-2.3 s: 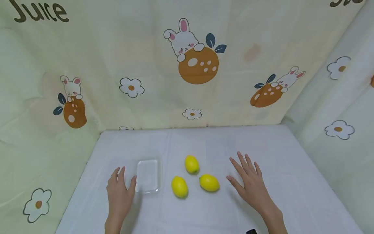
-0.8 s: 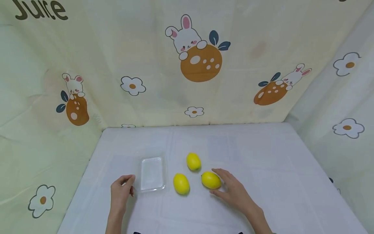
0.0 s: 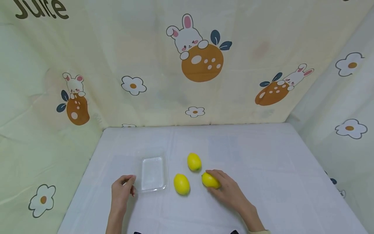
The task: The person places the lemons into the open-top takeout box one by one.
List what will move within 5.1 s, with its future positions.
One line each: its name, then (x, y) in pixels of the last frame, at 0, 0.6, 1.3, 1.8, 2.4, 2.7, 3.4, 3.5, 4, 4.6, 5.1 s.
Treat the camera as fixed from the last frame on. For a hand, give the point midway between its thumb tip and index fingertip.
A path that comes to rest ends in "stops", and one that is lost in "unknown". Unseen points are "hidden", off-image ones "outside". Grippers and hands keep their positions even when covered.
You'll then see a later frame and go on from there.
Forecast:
yellow lemon: (212, 180) (212, 179) (200, 172) (182, 169) (156, 172) (151, 173) (150, 178) stops
right hand: (213, 178) (214, 177) (202, 171) (185, 170) (160, 172) (154, 172) (153, 176) (153, 176) (162, 174) (181, 187) (183, 187)

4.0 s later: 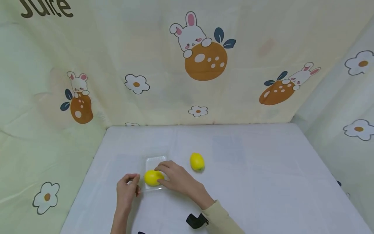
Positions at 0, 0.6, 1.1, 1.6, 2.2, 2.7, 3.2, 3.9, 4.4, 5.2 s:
yellow lemon: hidden (184, 185) (185, 186) (186, 183) (172, 170) (164, 163) (159, 159) (158, 164) stops
right hand: (164, 174) (183, 187) (186, 187) (186, 185) (173, 172) (165, 164) (160, 160) (160, 166) (167, 166) (191, 163)

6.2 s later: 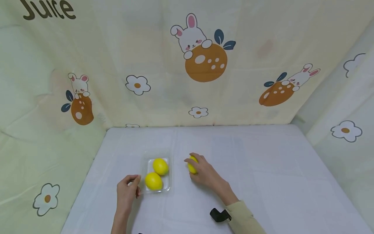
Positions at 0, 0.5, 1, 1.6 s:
yellow lemon: (193, 165) (176, 168) (161, 173) (158, 170)
right hand: (194, 165) (177, 170) (162, 173) (156, 173)

